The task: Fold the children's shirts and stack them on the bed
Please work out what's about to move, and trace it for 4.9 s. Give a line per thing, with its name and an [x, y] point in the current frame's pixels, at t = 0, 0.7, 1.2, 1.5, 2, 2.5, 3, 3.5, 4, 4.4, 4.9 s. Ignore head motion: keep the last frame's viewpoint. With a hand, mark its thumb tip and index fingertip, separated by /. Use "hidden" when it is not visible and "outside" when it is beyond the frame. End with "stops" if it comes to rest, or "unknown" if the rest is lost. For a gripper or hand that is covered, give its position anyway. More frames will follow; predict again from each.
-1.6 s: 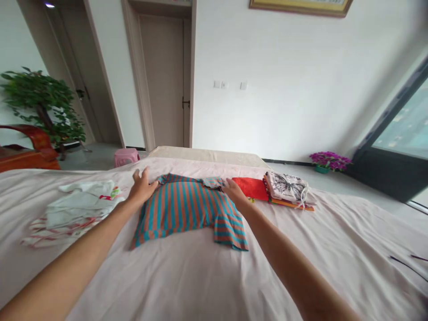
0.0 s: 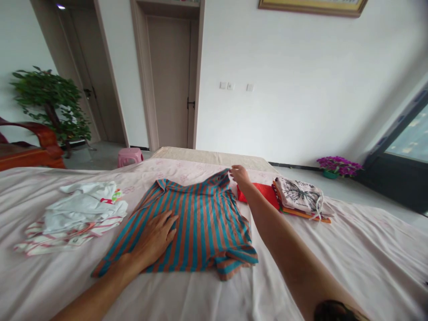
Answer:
teal and orange striped shirt: [187, 227] [182, 225] [187, 228] [184, 228] [188, 225] [186, 224] [186, 224] [179, 229] [180, 230] [178, 230] [184, 234]
left hand: [174, 229]/[178, 218] [144, 196]/[142, 192] [166, 183]/[165, 181] [155, 179]/[151, 177] [175, 215]/[173, 201] [148, 230]/[150, 216] [142, 259]/[146, 235] [107, 258]/[112, 251] [98, 280]/[105, 272] [92, 278]/[96, 276] [127, 274]/[130, 266]
right hand: [226, 174]/[226, 168] [214, 213]/[213, 201] [214, 213]/[212, 204] [216, 212]/[217, 201] [213, 221]/[210, 205] [248, 223]/[246, 212] [250, 249]/[244, 231] [247, 279]/[244, 270] [260, 275]/[252, 272] [240, 310]/[239, 302] [248, 273]/[250, 289]

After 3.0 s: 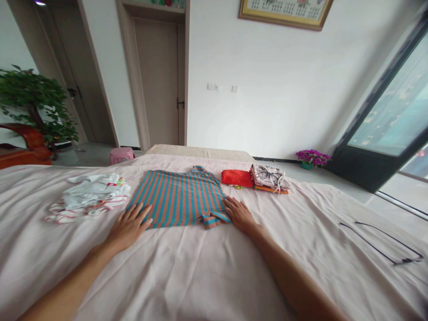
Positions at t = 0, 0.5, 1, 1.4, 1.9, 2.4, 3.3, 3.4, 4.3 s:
left hand: [148, 221]/[150, 207] [124, 218]/[125, 216] [118, 232]/[122, 229] [114, 232]/[116, 231] [142, 221]/[143, 217] [205, 227]/[214, 225] [207, 246]/[210, 241] [208, 240]/[211, 235] [120, 228]/[121, 232]
right hand: [227, 209]/[224, 200] [222, 222]/[222, 220] [230, 218]/[226, 219] [216, 235]/[216, 233] [220, 212]/[222, 223] [224, 224]/[216, 207] [227, 220]/[221, 221] [225, 207]/[219, 206] [223, 239]/[222, 246]

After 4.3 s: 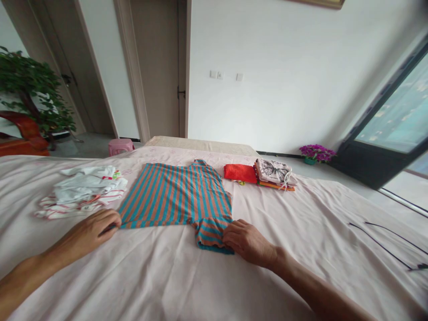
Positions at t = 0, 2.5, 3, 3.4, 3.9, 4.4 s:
left hand: [114, 226]/[116, 230] [127, 204]/[126, 199] [124, 203]/[123, 196] unknown
right hand: [227, 242]/[225, 248] [224, 191]/[222, 189] [220, 180]/[215, 178] [223, 196]/[226, 193] [227, 200]/[226, 198] [209, 199]/[206, 190]

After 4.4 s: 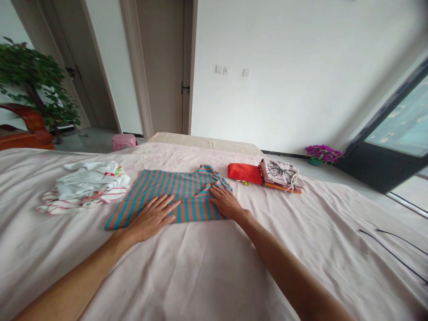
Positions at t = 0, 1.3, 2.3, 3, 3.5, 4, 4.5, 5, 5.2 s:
teal and orange striped shirt: [177, 196] [177, 198] [176, 197] [176, 197] [178, 197] [179, 197] [176, 201] [176, 199] [175, 204]
left hand: [173, 219]/[180, 203] [160, 207]/[165, 198] [123, 221]/[122, 218] [124, 218]/[123, 216] [154, 218]/[160, 202] [154, 219]/[161, 203] [143, 173]/[146, 170] [144, 171]/[144, 170] [131, 189]/[135, 184]
right hand: [213, 199]/[210, 190] [215, 217]/[205, 212] [211, 211]/[204, 205] [211, 211]/[204, 205] [207, 208]/[202, 197] [219, 197]/[217, 189] [215, 166]/[215, 163] [217, 167]/[215, 165] [234, 196]/[225, 191]

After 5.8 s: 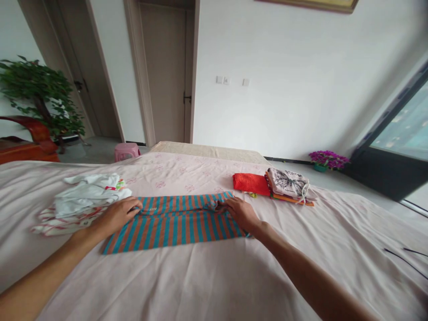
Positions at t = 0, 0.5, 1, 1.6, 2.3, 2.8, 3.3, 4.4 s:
left hand: [139, 210]/[141, 210] [123, 224]/[131, 223] [226, 233]/[230, 225] [218, 187]/[219, 184] [232, 236]/[239, 220] [201, 216]/[204, 204] [154, 226]/[155, 210] [142, 203]/[140, 207]
right hand: [228, 208]/[223, 208] [240, 233]/[228, 231] [243, 202]/[239, 193] [237, 196]/[235, 194] [244, 196]/[241, 193] [219, 211]/[216, 197] [214, 221]/[209, 207] [213, 221]/[210, 206]

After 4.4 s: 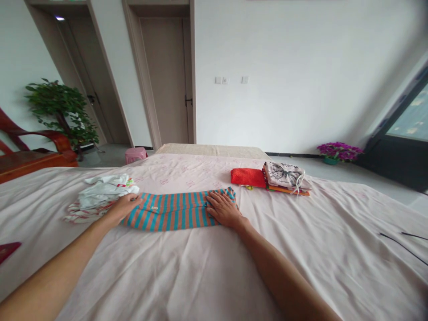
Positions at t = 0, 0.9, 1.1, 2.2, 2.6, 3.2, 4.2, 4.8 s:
teal and orange striped shirt: [182, 210] [203, 209] [206, 207] [204, 208] [205, 209] [226, 202] [230, 206] [211, 205]
left hand: [146, 194]/[145, 199] [195, 198]/[195, 194] [206, 197]/[206, 196] [177, 207]/[171, 202] [188, 204]/[185, 204] [241, 195]/[233, 181] [225, 200]/[217, 190] [206, 194]/[207, 187]
right hand: [208, 209]/[207, 197] [209, 209]/[207, 197] [212, 207]/[208, 196] [208, 214]/[204, 198] [207, 211]/[203, 200] [244, 180]/[232, 186] [240, 192]/[241, 186] [228, 190]/[225, 183]

